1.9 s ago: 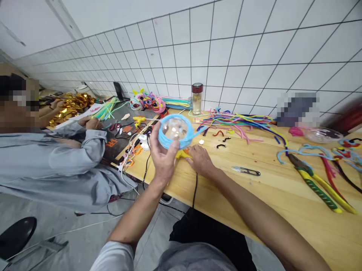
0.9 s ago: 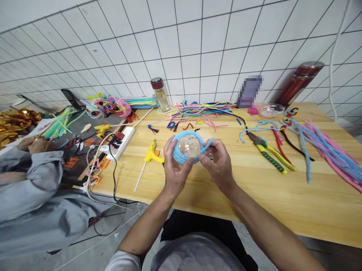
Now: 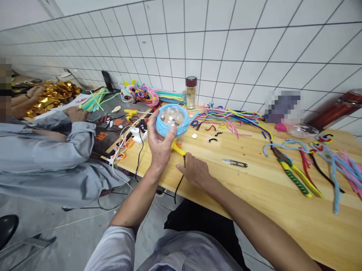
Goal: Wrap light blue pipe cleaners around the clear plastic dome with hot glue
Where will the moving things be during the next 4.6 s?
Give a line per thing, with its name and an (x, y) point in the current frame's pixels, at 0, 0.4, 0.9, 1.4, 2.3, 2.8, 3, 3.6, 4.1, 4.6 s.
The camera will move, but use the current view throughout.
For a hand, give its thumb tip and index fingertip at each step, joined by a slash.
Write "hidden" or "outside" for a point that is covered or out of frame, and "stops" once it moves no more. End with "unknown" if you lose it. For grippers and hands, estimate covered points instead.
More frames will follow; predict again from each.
clear plastic dome wrapped in light blue pipe cleaners: (173, 120) (144, 121) (206, 128) (235, 139) (233, 145) stops
yellow hot glue gun: (178, 148) (169, 142) (167, 133) stops
left hand: (176, 130)/(159, 112) (148, 130)/(130, 113) (207, 134)/(196, 117) (236, 145)/(225, 130) (231, 152)/(226, 135) (231, 152)/(224, 137) (226, 148)/(226, 137) (225, 145)/(227, 138) stops
right hand: (180, 165)/(186, 157) (177, 146)/(177, 143) (217, 144)/(224, 126) (241, 146)/(246, 137) (239, 149)/(239, 137) (238, 150)/(239, 138) (237, 150)/(239, 139) (236, 150)/(239, 139) stops

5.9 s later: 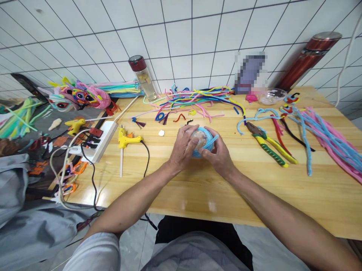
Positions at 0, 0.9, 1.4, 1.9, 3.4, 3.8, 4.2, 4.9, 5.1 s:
left hand: (196, 139)/(198, 126) (197, 141)/(200, 128) (201, 146)/(200, 127) (203, 147)/(200, 127) (206, 150)/(202, 130) (206, 149)/(201, 130) (206, 147)/(199, 127) (202, 143)/(198, 127) (201, 144)/(199, 128)
right hand: (197, 148)/(203, 128) (199, 146)/(203, 128) (200, 145)/(203, 126) (204, 140)/(203, 125) (208, 139)/(205, 132) (207, 141)/(204, 131) (207, 140)/(206, 131) (207, 139)/(211, 133) (208, 137)/(212, 133)

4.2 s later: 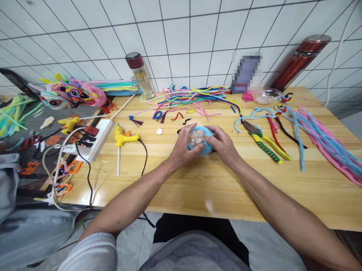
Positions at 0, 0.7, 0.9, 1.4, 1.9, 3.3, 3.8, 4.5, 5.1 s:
clear plastic dome wrapped in light blue pipe cleaners: (200, 140) (199, 138) (199, 139) (200, 139) (201, 139) (200, 138) (198, 134) (196, 134) (199, 131)
left hand: (204, 145)/(197, 126) (200, 141)/(196, 126) (199, 141)/(197, 126) (200, 143)/(198, 126) (202, 142)/(196, 125) (204, 142)/(191, 126) (205, 144)/(187, 120) (203, 141)/(188, 120) (205, 144)/(192, 116)
right hand: (205, 138)/(204, 129) (205, 137)/(209, 131) (206, 135)/(210, 131) (206, 138)/(206, 128) (204, 139)/(210, 131) (205, 139)/(209, 129) (205, 138)/(211, 125) (204, 136)/(209, 126) (206, 135)/(214, 123)

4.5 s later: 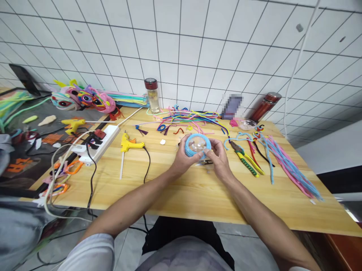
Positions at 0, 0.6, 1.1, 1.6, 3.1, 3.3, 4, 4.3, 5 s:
clear plastic dome wrapped in light blue pipe cleaners: (197, 147) (201, 144) (200, 143) (195, 149) hidden (167, 136) (181, 146) (181, 145) (183, 147)
yellow hot glue gun: (129, 144) (129, 144) (129, 144) (129, 144) (190, 155) (214, 156) (214, 161) (212, 162) (209, 163)
left hand: (204, 153)/(192, 135) (207, 154)/(196, 132) (204, 155)/(194, 131) (202, 163)/(190, 133) unknown
right hand: (205, 149)/(208, 141) (207, 148)/(212, 140) (208, 148)/(214, 137) (205, 155)/(211, 143) (185, 163)/(184, 157) (206, 162)/(202, 159) (208, 167)/(202, 164) (206, 168)/(200, 167) (204, 168)/(200, 169)

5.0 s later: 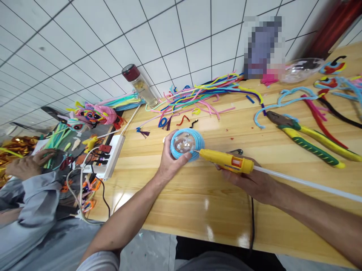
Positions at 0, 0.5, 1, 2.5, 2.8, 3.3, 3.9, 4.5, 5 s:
right hand: (220, 172)/(217, 171) (219, 173)/(219, 172) (220, 170)/(224, 174) (221, 170)/(229, 175) (221, 170)/(230, 175) (221, 171)/(228, 176) stops

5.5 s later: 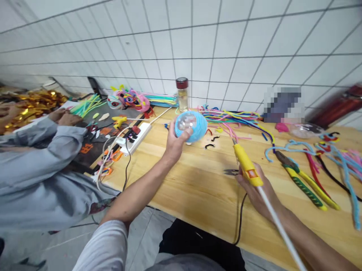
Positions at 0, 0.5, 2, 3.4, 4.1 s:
clear plastic dome wrapped in light blue pipe cleaners: (191, 126) (137, 127) (227, 153) (226, 152) (222, 150)
yellow hot glue gun: (247, 165) (152, 156) (169, 154) stops
left hand: (189, 131)/(180, 117) (134, 134)/(127, 114) (231, 167)/(209, 140) (230, 163)/(211, 139) (221, 157)/(209, 139)
right hand: (234, 174)/(235, 166) (163, 159)/(161, 149) (234, 164)/(239, 146) (235, 163)/(238, 146) (227, 160)/(235, 147)

